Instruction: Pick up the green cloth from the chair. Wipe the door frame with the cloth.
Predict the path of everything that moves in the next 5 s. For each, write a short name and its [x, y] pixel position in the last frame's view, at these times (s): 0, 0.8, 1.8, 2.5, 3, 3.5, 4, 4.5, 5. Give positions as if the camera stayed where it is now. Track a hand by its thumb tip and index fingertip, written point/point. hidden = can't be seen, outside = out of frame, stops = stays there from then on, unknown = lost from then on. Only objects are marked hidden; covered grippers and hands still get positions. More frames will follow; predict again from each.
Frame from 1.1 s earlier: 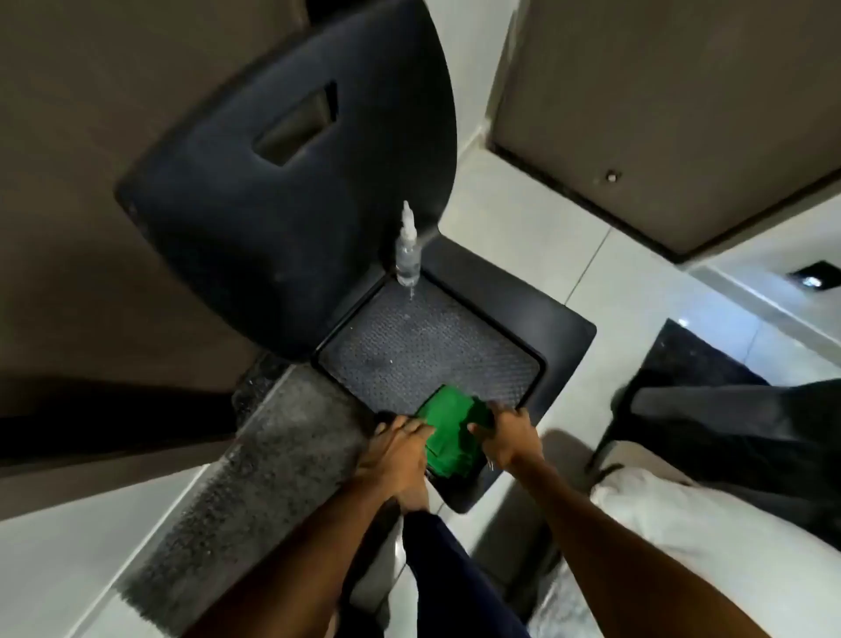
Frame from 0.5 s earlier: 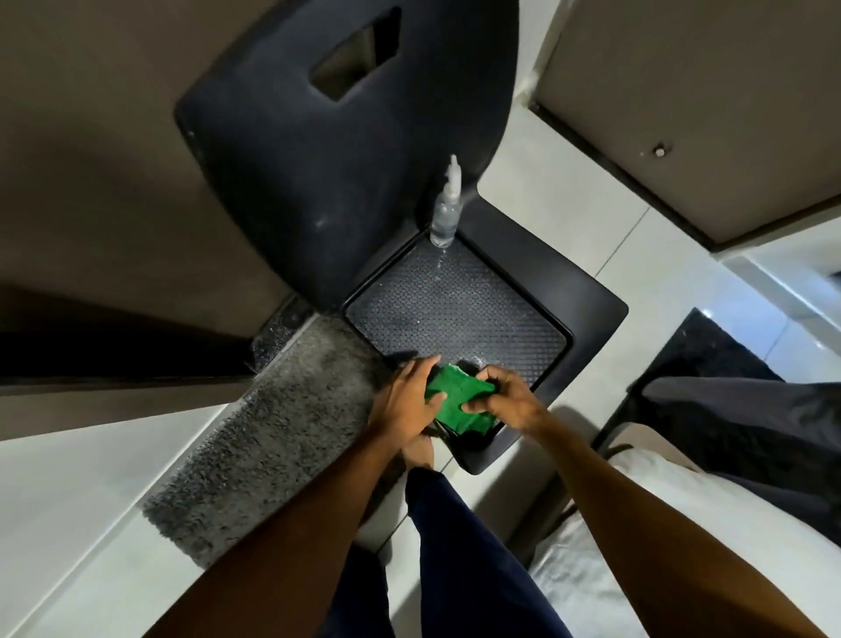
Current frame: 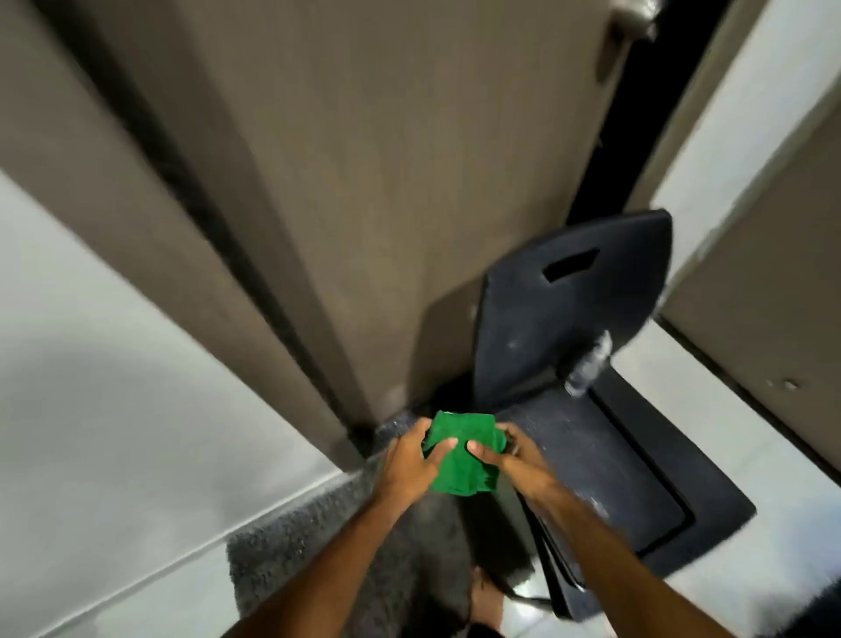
green cloth: [464, 453] outside hidden hidden hidden hidden hidden hidden hidden
left hand: [454, 438]/[437, 425] outside unknown
right hand: [471, 451]/[483, 437] outside unknown

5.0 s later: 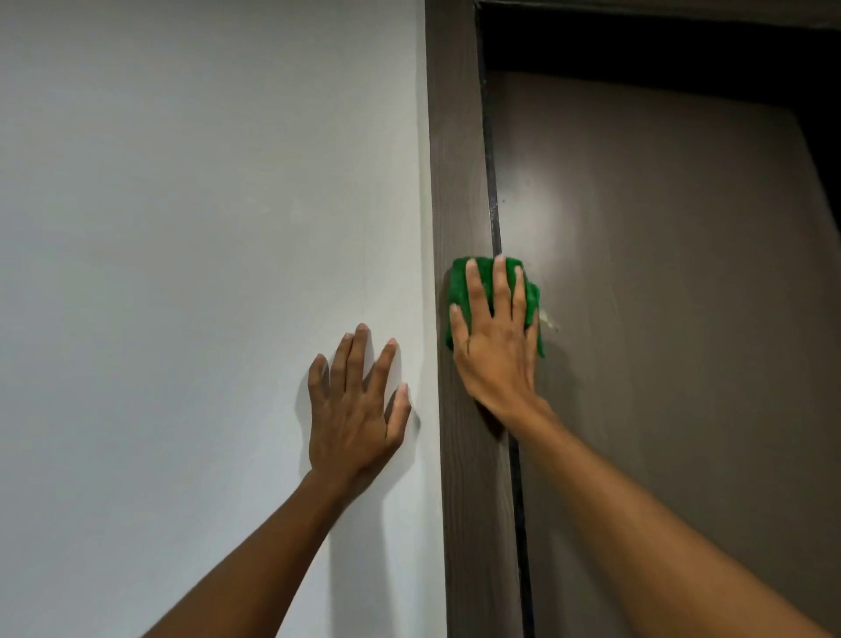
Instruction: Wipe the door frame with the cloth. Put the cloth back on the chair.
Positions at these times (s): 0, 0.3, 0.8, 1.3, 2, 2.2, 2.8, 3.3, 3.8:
green cloth: [494, 305] [480, 300] [487, 204] [477, 267] [499, 574] outside outside outside hidden
left hand: [401, 390]/[385, 343] [402, 357]/[386, 318] [400, 313]/[385, 273] [411, 367]/[396, 323] outside/[411, 577] outside/[410, 577] outside outside unknown
right hand: [459, 309]/[480, 262] [444, 313]/[453, 261] [455, 198]/[478, 156] [436, 278]/[451, 230] [448, 595]/[470, 534] outside outside outside unknown

